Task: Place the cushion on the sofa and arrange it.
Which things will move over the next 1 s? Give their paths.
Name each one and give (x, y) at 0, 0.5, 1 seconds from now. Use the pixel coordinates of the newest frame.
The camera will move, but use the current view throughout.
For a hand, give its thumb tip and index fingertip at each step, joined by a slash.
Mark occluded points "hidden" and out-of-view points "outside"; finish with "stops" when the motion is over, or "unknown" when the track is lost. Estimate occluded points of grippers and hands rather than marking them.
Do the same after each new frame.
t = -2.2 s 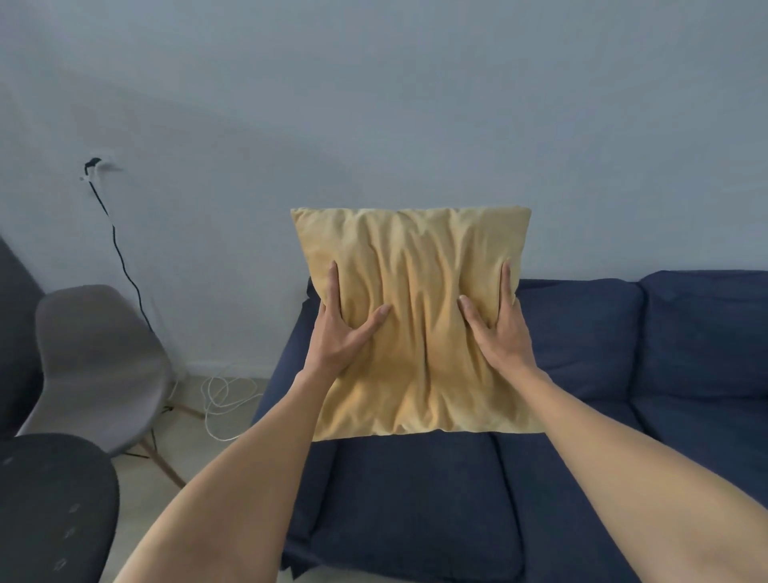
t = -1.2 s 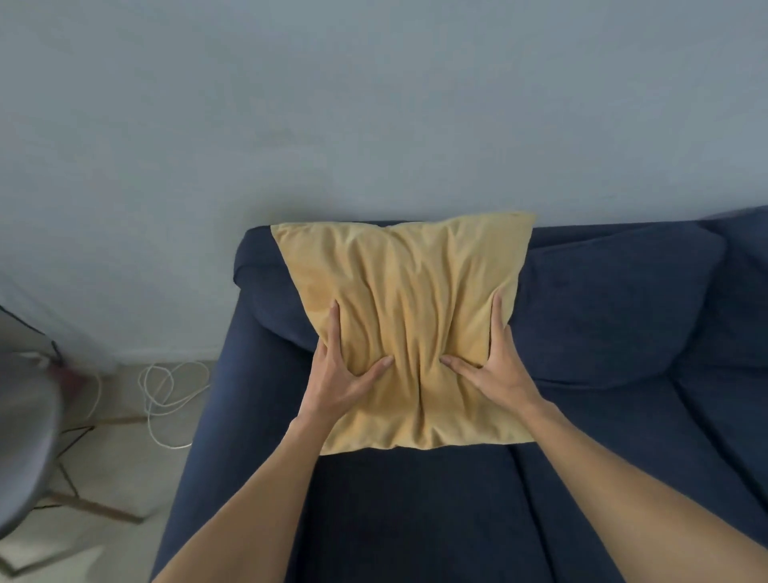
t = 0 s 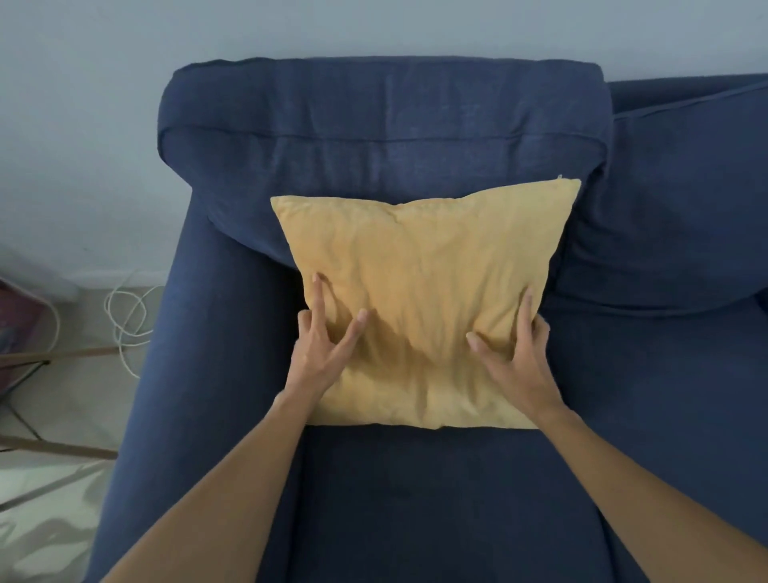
left hand: (368, 314)/(315, 271) (368, 238)/(347, 203) (360, 247)/(334, 206)
right hand: (465, 337)/(529, 286) (474, 249)/(495, 204) (484, 244)/(507, 201)

